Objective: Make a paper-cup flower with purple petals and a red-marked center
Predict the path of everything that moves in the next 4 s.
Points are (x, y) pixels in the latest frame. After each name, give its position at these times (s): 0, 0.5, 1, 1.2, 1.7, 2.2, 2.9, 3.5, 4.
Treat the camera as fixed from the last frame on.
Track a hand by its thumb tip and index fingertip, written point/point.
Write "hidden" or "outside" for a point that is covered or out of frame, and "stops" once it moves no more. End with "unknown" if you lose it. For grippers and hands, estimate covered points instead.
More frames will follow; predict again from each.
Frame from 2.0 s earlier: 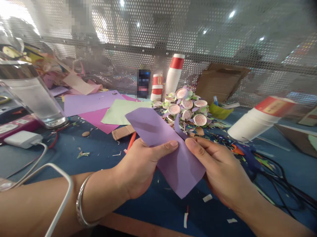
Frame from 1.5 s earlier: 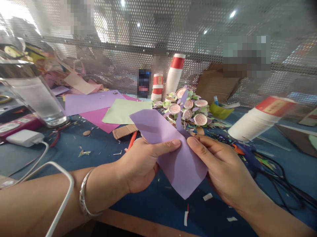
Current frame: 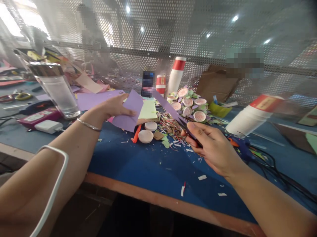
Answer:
narrow purple paper strip: (168, 107) (161, 109) (158, 111) (163, 120) (181, 125) (181, 126) (181, 131) (181, 137) (176, 140)
dark red-handled scissors: (189, 132) (183, 136) (168, 159) (179, 162) stops
left hand: (136, 114)/(133, 99) (167, 109)/(167, 115) (165, 109)/(162, 110) (172, 117)/(168, 118) (174, 133)/(177, 143) (183, 144)/(177, 147) (182, 150)/(173, 152) (180, 155)/(165, 158) (180, 142)/(173, 144)
right hand: (187, 122)/(185, 137) (181, 125)/(180, 140) (162, 156)/(170, 152) (174, 141)/(173, 130) (179, 132)/(183, 136) (178, 132)/(184, 134) (184, 127)/(186, 129) (189, 125)/(191, 134) (188, 125)/(188, 134)

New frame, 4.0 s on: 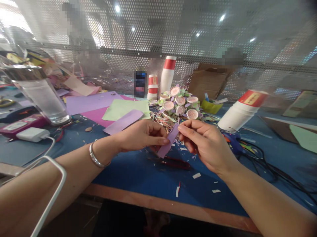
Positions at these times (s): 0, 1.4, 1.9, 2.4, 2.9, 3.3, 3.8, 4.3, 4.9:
narrow purple paper strip: (168, 140) (156, 117) (160, 118) (159, 118) (160, 119) (159, 119) (155, 116) (161, 122) (163, 123)
dark red-handled scissors: (173, 163) (174, 127) (176, 129) (176, 129) (177, 129) (176, 129) (175, 128) (176, 130) (178, 129)
left hand: (172, 142)/(165, 145) (163, 120)/(166, 121) (163, 119)/(165, 120) (164, 119)/(165, 121) (165, 119)/(169, 122) (165, 119)/(168, 121) (159, 116)/(158, 116) (170, 126)/(169, 127) (170, 123)/(172, 126)
right hand: (179, 125)/(179, 134) (174, 127)/(175, 130) (172, 131)/(174, 131) (172, 133)/(174, 134) (173, 132)/(175, 136) (172, 132)/(175, 136) (173, 130)/(177, 133) (171, 133)/(175, 135) (174, 130)/(178, 138)

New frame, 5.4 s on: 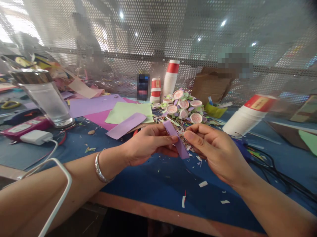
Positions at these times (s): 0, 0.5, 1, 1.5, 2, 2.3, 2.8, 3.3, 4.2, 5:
narrow purple paper strip: (175, 139) (180, 148) (173, 137) (177, 136) (175, 139) (172, 135) (180, 142) (180, 142) (175, 133) (174, 132)
dark red-handled scissors: (187, 134) (192, 135) (191, 136) (189, 133) (188, 133) (185, 134) (187, 135) (188, 137) (189, 138) (191, 139)
left hand: (181, 138)/(180, 139) (189, 147)/(183, 149) (177, 135)/(178, 137) (175, 134)/(178, 129) (180, 138)/(179, 130) (180, 136)/(172, 133) (185, 141)/(177, 139) (185, 142)/(176, 140) (181, 138)/(176, 138) (179, 136)/(173, 135)
right hand: (185, 131)/(183, 138) (179, 138)/(182, 142) (178, 136)/(181, 142) (178, 141)/(180, 146) (178, 141)/(182, 149) (186, 131)/(183, 144) (177, 140)/(178, 147) (178, 139)/(183, 152) (179, 139)/(183, 152) (179, 140)/(182, 144)

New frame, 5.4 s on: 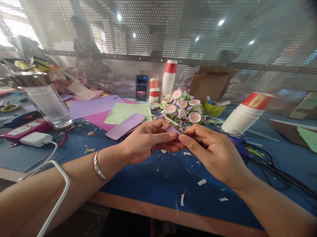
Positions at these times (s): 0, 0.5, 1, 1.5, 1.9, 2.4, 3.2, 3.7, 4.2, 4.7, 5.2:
narrow purple paper strip: (173, 131) (154, 144) (159, 150) (173, 138) (175, 137) (172, 137) (169, 134) (169, 134) (168, 137) (168, 141) (167, 145)
dark red-handled scissors: (187, 135) (182, 136) (185, 137) (189, 135) (190, 134) (196, 125) (195, 125) (196, 125) (195, 129) (192, 125) (190, 131)
left hand: (179, 134)/(172, 136) (168, 135)/(163, 139) (171, 131)/(173, 148) (178, 141)/(175, 147) (179, 141)/(178, 146) (169, 141)/(156, 151) (158, 141)/(155, 144) (157, 138)/(155, 143) (160, 137)/(155, 146) (169, 140)/(161, 149) (178, 141)/(176, 144)
right hand: (178, 137)/(183, 145) (186, 127)/(182, 136) (170, 144)/(176, 144) (173, 141)/(177, 141) (175, 140)/(179, 140) (182, 132)/(186, 137) (183, 133)/(188, 137) (183, 131)/(189, 136) (181, 133)/(185, 138) (182, 129)/(185, 135) (177, 134)/(179, 138)

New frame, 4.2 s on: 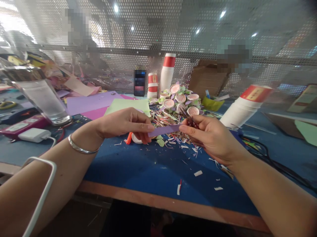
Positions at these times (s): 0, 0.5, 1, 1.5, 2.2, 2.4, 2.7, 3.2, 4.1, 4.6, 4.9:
narrow purple paper strip: (164, 130) (164, 134) (164, 138) (164, 135) (162, 132) (162, 131) (165, 133) (169, 136) (162, 134) (168, 130) (167, 130)
dark red-handled scissors: (191, 122) (188, 117) (186, 124) (185, 123) (185, 129) (181, 127) (179, 125) (179, 124) (176, 128) (179, 129) (175, 128)
left hand: (157, 130)/(152, 139) (166, 133)/(158, 142) (175, 134)/(173, 137) (168, 136)/(165, 140) (171, 125)/(167, 128) (169, 122)/(165, 126) (173, 123)/(168, 126) (174, 127)/(168, 128) (171, 124)/(165, 127) (177, 131)/(172, 134) (173, 132)/(173, 135)
right hand: (178, 126)/(181, 131) (178, 121)/(181, 128) (173, 127)/(176, 131) (173, 128)/(172, 127) (183, 115)/(180, 132) (179, 119)/(175, 133) (176, 121)/(175, 134) (175, 124)/(178, 138) (177, 123)/(180, 137) (171, 130)/(182, 142) (170, 131)/(181, 143)

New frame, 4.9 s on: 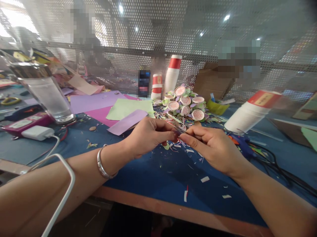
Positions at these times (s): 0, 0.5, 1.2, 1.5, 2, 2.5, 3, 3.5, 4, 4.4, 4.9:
narrow purple paper strip: (175, 134) (168, 132) (169, 138) (176, 134) (179, 132) (177, 134) (169, 122) (169, 120) (171, 121) (176, 128) (174, 131)
dark red-handled scissors: (183, 131) (185, 130) (188, 131) (189, 131) (190, 132) (193, 130) (189, 130) (192, 138) (193, 139) (194, 142) (189, 141)
left hand: (181, 135)/(181, 139) (180, 127)/(176, 131) (187, 132)/(181, 137) (186, 133)/(180, 137) (184, 133)/(178, 137) (179, 136)/(177, 130) (168, 115)/(166, 120) (167, 127)/(169, 129) (167, 128)/(171, 130) (170, 133)/(174, 138) (170, 134)/(170, 139)
right hand: (179, 135)/(188, 147) (184, 128)/(189, 142) (181, 132)/(187, 145) (181, 133)/(186, 145) (191, 122)/(189, 134) (180, 133)/(185, 136) (178, 133)/(182, 139) (187, 125)/(180, 142) (188, 125)/(182, 144) (186, 126)/(182, 146) (181, 129)/(188, 149)

